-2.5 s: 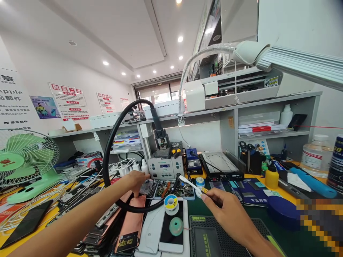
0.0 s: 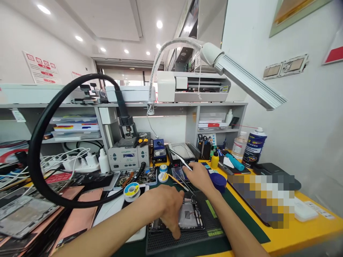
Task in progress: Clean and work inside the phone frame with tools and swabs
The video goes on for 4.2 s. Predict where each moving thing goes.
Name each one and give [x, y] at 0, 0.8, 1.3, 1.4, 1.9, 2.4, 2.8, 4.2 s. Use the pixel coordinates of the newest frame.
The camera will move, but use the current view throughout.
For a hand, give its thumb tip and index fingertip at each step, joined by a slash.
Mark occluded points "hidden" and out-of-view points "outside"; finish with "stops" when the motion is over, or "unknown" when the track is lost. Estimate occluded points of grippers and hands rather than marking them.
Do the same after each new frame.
open metal phone frame: [183, 215] [180, 217] [173, 217] stops
white toothbrush: hidden [180, 162] [179, 161] [177, 162] [174, 164] [174, 165] [171, 167] [164, 172]
left hand: [180, 245]/[181, 200] [182, 243]/[175, 208] unknown

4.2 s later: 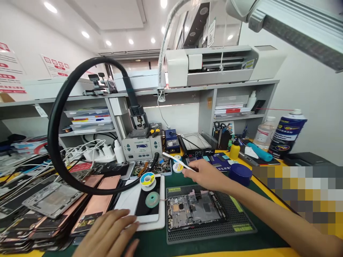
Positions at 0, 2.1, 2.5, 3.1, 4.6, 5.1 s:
open metal phone frame: [194, 210] hidden [196, 201] [190, 194] [178, 201] [178, 199]
white toothbrush: [180, 163] [188, 163] [189, 173] [191, 169] [182, 178] [183, 169]
right hand: [182, 172]/[185, 175] [192, 174]/[202, 181] [195, 193]/[196, 191] [194, 187]/[194, 183] [184, 190]/[185, 182] [187, 179]/[193, 185]

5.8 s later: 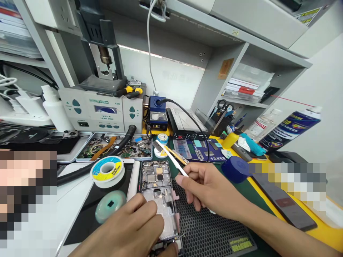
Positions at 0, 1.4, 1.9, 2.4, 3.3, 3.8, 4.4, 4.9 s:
white toothbrush: [175, 163] [182, 157] [186, 152] [182, 158] stops
metal tweezers: hidden hidden [190, 164] [191, 166] [188, 161] [201, 182] [201, 183] [191, 174]
right hand: [175, 176]/[184, 189] [188, 166]/[188, 161] [199, 158]/[195, 158] [193, 168]/[192, 169] [187, 163]/[192, 172] [183, 167]/[192, 174] [181, 168]/[189, 174] [182, 172]/[192, 175]

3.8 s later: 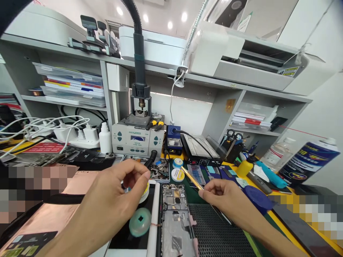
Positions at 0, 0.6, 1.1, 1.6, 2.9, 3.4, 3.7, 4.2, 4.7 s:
green and purple desoldering wick spool: [140, 222] [140, 222] [140, 222] hidden [170, 249] [170, 248] [170, 247] [168, 245] [168, 244]
yellow-handled precision knife: [195, 181] [194, 181] [194, 186] [194, 191] [194, 195] stops
metal tweezers: [215, 208] [216, 209] [206, 200] [201, 198] stops
left hand: [151, 174]/[147, 184] [159, 191]/[157, 202] [158, 201]/[157, 215] [128, 226]/[143, 223] [180, 236]/[184, 256] [183, 236]/[190, 252] unknown
right hand: [198, 191]/[207, 200] [197, 192]/[204, 199] [197, 196]/[206, 200] [201, 201]/[198, 191] [194, 243]/[193, 250] [193, 243]/[195, 249] [193, 249]/[196, 255] [192, 242]/[190, 247] [197, 244]/[189, 239]

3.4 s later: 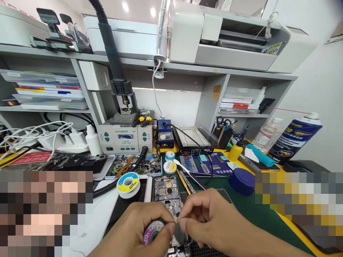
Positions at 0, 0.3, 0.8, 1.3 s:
right hand: [180, 227]/[182, 231] [180, 232]/[183, 237] [178, 226]/[178, 231] [181, 227]/[174, 224]

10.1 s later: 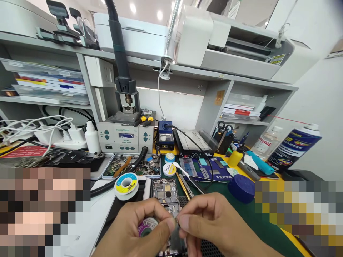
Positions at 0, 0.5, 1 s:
right hand: [176, 227]/[179, 229] [203, 174]/[205, 183] [197, 194]/[198, 202]

